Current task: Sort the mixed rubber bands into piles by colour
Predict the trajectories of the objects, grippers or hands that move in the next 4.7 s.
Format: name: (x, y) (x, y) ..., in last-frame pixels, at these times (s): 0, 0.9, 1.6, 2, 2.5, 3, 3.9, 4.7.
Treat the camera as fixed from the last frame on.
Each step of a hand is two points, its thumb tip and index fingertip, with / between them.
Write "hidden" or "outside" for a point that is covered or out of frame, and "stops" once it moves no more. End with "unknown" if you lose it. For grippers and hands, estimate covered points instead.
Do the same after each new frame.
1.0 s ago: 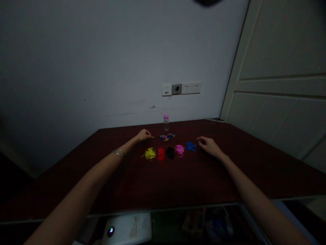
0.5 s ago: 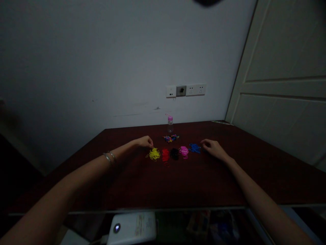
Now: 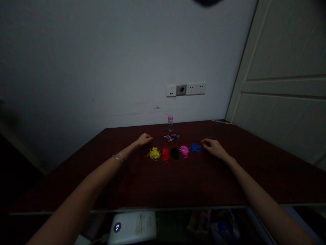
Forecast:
blue rubber band: hidden hidden hidden (174, 136) (176, 134) (193, 144) hidden hidden
left hand: (153, 139)/(151, 143) (151, 138)/(151, 143) (151, 139)/(151, 143) (151, 139)/(151, 143) (151, 139)/(151, 143) (151, 139)/(151, 143) (156, 138)/(156, 135) (161, 136)/(162, 138)
right hand: (203, 145)/(200, 144) (196, 142)/(193, 141) (176, 140)/(176, 138) (175, 139)/(175, 138) (177, 136)/(177, 136) (195, 144)/(194, 144) (201, 145)/(201, 138) (204, 144)/(205, 143)

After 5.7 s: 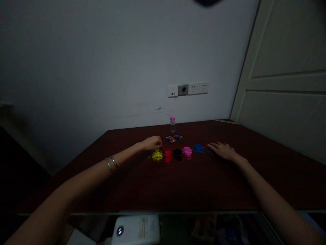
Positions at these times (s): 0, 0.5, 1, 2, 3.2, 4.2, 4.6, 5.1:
red rubber band: (162, 146) (168, 152) hidden hidden hidden hidden hidden hidden
black rubber band: hidden hidden hidden hidden (170, 142) (182, 143) hidden hidden
left hand: (160, 147)/(161, 148) (166, 154)/(167, 155) (155, 140)/(156, 141) (154, 141)/(155, 142) (154, 141)/(155, 142) (154, 141)/(155, 142) (155, 141)/(156, 142) (168, 143)/(167, 143)
right hand: (209, 145)/(209, 144) (209, 145)/(210, 144) (209, 146)/(210, 144) (175, 143)/(176, 142) (171, 143)/(173, 143) (183, 144)/(183, 144) (209, 139)/(207, 140) (211, 141)/(209, 142)

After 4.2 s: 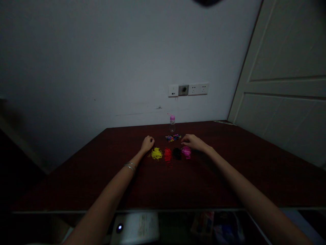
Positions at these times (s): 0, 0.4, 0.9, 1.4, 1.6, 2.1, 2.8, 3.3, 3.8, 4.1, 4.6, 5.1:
pink rubber band: hidden hidden hidden (168, 139) (167, 139) (170, 134) (183, 146) hidden hidden hidden hidden hidden
left hand: (153, 140)/(154, 141) (154, 141)/(155, 141) (167, 143)/(166, 143) (167, 141)/(167, 142) (166, 140)/(167, 141) (169, 135)/(169, 136) (182, 146)/(183, 146) (158, 137)/(158, 138) (154, 138)/(155, 139) stops
right hand: (183, 143)/(182, 144) (207, 139)/(205, 140) (209, 141)/(207, 142) (208, 142)/(207, 142) (208, 142)/(206, 142) (207, 142)/(206, 142) (208, 142)/(206, 143) (207, 143)/(206, 143) (207, 142)/(206, 143) (197, 138)/(194, 137) (172, 139)/(171, 138) (171, 141)/(170, 140)

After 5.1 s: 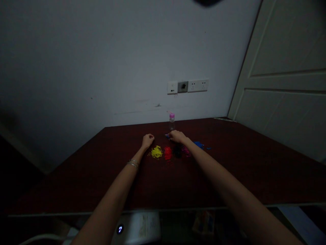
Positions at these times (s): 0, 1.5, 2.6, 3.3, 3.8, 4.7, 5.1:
black rubber band: (169, 139) (178, 141) hidden hidden hidden hidden hidden
black rubber band: hidden hidden hidden (167, 137) (165, 136) (175, 144) hidden
left hand: (153, 138)/(154, 138) (153, 138)/(154, 138) (156, 139)/(157, 139) (166, 138)/(166, 139) (163, 136)/(164, 136) (173, 143)/(174, 144) (160, 136)/(160, 138)
right hand: (171, 139)/(170, 139) (180, 141)/(180, 142) (207, 136)/(206, 139) stops

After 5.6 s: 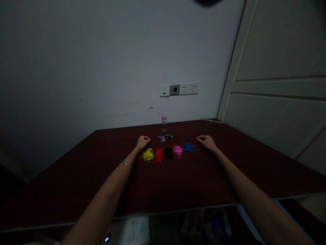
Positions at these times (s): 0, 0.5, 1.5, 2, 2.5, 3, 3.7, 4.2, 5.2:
pink rubber band: hidden hidden (173, 134) (174, 136) (176, 143) hidden hidden hidden hidden
left hand: (149, 140)/(150, 140) (149, 140)/(150, 140) (149, 140)/(150, 140) (149, 140)/(150, 140) (149, 140)/(150, 140) (149, 140)/(150, 140) (156, 141)/(157, 142) (162, 142)/(160, 143) (162, 142)/(161, 143)
right hand: (197, 139)/(196, 140) (179, 139)/(177, 138) (173, 138)/(173, 137) (175, 137)/(175, 137) (177, 142)/(178, 143) (182, 141)/(181, 142) (193, 141)/(192, 141) stops

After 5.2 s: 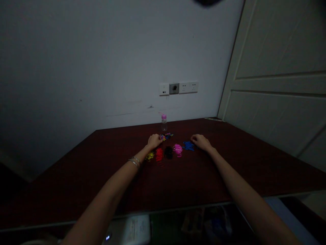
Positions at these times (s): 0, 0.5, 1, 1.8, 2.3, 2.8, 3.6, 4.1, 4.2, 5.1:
yellow rubber band: (163, 140) (161, 138) (150, 147) hidden hidden hidden hidden hidden hidden hidden
left hand: (162, 141)/(161, 142) (160, 138)/(160, 138) (149, 145)/(150, 147) (143, 140)/(144, 141) stops
right hand: (192, 140)/(191, 140) (192, 140)/(191, 140) (192, 140)/(191, 140) (192, 140)/(191, 140) (183, 139)/(181, 139) (166, 140)/(166, 139) stops

